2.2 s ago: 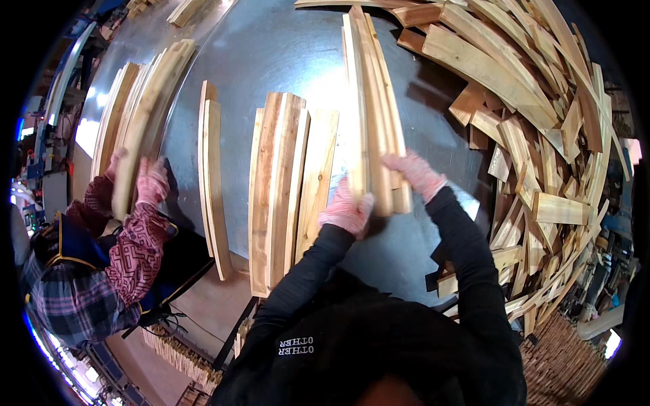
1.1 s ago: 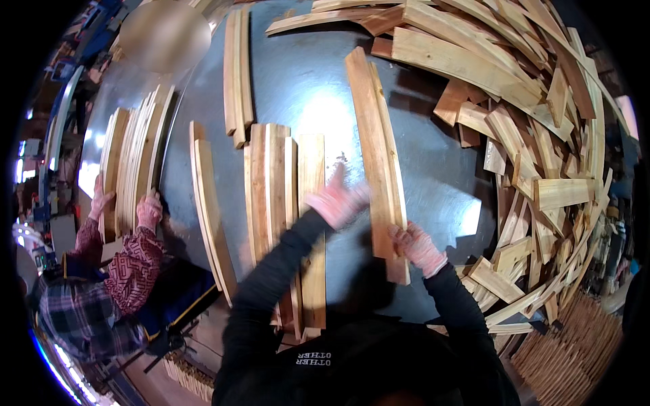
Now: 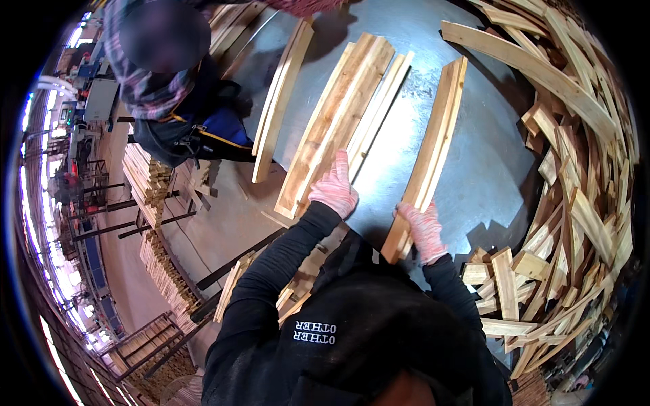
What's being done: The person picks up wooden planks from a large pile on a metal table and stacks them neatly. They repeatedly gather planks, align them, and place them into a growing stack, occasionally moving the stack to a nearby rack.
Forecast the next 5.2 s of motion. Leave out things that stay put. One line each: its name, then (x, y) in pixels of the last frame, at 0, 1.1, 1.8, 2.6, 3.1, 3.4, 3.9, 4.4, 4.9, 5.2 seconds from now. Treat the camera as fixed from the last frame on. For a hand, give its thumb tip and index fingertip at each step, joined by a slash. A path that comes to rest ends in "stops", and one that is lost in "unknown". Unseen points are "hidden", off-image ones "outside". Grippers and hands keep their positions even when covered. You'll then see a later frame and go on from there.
small bunch of tan planks: (432, 157) (401, 152) (391, 167) (391, 167) (402, 139) (402, 138) hidden hidden hidden hidden
thick bundle of pale planks: (340, 127) (365, 134) (364, 134) (364, 134) (364, 134) (364, 134) (370, 143) outside (375, 122) (363, 109)
narrow bundle of pale planks: (279, 98) (279, 98) (307, 91) (309, 76) (294, 99) stops
wide knotty plank: (538, 71) (538, 71) (538, 71) (509, 90) (456, 133) (439, 161) (382, 147) hidden hidden hidden
left hand: (350, 189)/(338, 154) (374, 126)/(350, 92) (287, 145)/(275, 135) (290, 151)/(268, 124) (400, 223)/(396, 178) (386, 203)/(387, 170) (364, 109)/(344, 86) outside (356, 140)/(338, 116) (346, 167)/(328, 121)
right hand: (402, 206)/(411, 194) (406, 125)/(415, 125) (355, 138)/(358, 137) (519, 104)/(521, 98) (457, 143)/(450, 138) (432, 173)/(439, 171) (392, 112)/(413, 104) outside (356, 168)/(385, 142) (480, 156)/(519, 149)

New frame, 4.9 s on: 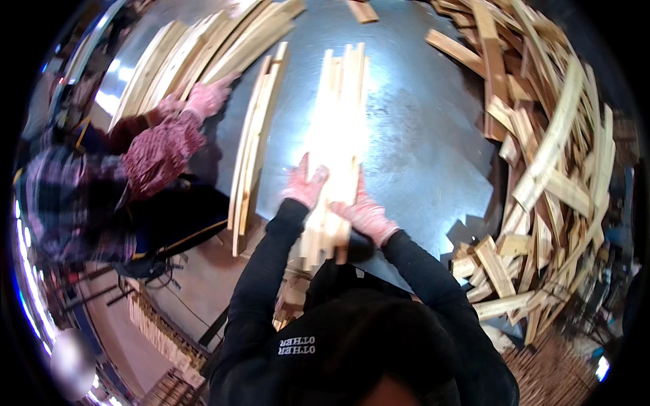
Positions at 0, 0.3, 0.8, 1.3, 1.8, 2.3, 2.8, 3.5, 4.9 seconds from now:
thick bundle of pale planks: (335, 152) (321, 142) (337, 172) (337, 172) (337, 172) (337, 172) (337, 172) hidden hidden
wide pale plank: (554, 134) (554, 134) (473, 245) (489, 248) (502, 250) (551, 228) (524, 230) (539, 246) hidden
pale knotty plank: hidden (524, 275) (519, 287) (562, 296) (501, 287) (517, 300) (494, 286) (515, 297) hidden
brown plank: hidden hidden (535, 317) (535, 317) (532, 320) (568, 295) (471, 269) (487, 278) hidden
long tan plank: hidden hidden (565, 292) (565, 292) (565, 292) (565, 292) (564, 288) (532, 323) hidden
left hand: (321, 174)/(297, 153) (318, 202)/(290, 163) (465, 240)/(465, 222) (483, 271)/(488, 242) (483, 262)/(479, 242) (512, 262)/(511, 251) (471, 264)/(467, 250) (487, 273)/(481, 271) (413, 236)/(376, 198)
right hand: (329, 204)/(350, 168) (447, 165)/(483, 147) (485, 308)/(501, 277) (514, 288)/(530, 260) (525, 317)/(536, 309) (553, 297)/(563, 277) (559, 298)/(567, 296) (542, 314)/(548, 306) (413, 201)/(424, 194)

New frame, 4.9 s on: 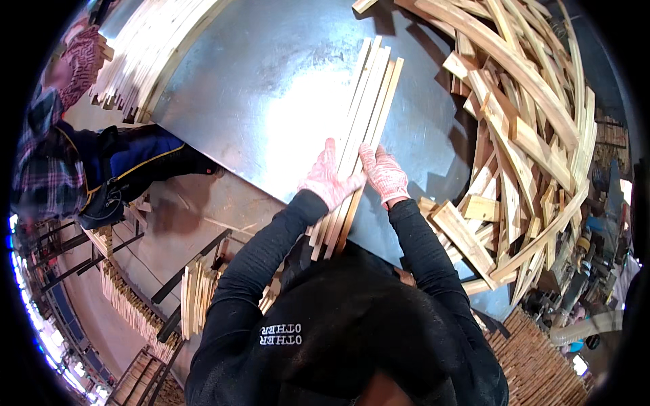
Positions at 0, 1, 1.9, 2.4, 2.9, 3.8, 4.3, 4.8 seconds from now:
bundle of mixed planks: (357, 147) (303, 121) (183, 65) stops
light knotty plank: hidden hidden (231, 68) (404, 185) (447, 225) (326, 100) (293, 100) (287, 109)
wide tan plank: hidden hidden hidden (572, 224) (488, 207) (306, 139) (301, 105) (295, 112)
long pale plank: hidden hidden hidden hidden hidden (454, 303) (447, 259) (437, 254)
left hand: (360, 176)/(324, 137) (281, 145)/(282, 133) (173, 86)/(171, 59) (331, 196)/(333, 184) (461, 215)/(457, 206) (313, 141)/(300, 124) (281, 157)/(262, 135) (274, 168)/(255, 159)
right hand: (364, 145)/(380, 145) (293, 154)/(318, 120) (221, 93)/(225, 85) (527, 230)/(552, 246) (478, 241)/(498, 237) (465, 299)/(470, 286) (450, 260)/(450, 244) (446, 258)/(445, 239)

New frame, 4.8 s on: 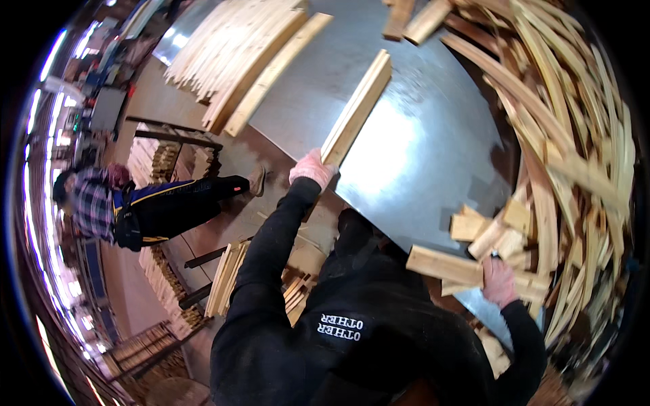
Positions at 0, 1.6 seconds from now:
light knotty plank: (350, 114) (388, 140)
wide tan plank: (357, 118) (394, 139)
long pale plank: (477, 274) (388, 124)
left hand: (333, 165)/(317, 155) (386, 149)/(391, 155)
right hand: (485, 280)/(486, 260) (394, 179)/(410, 163)

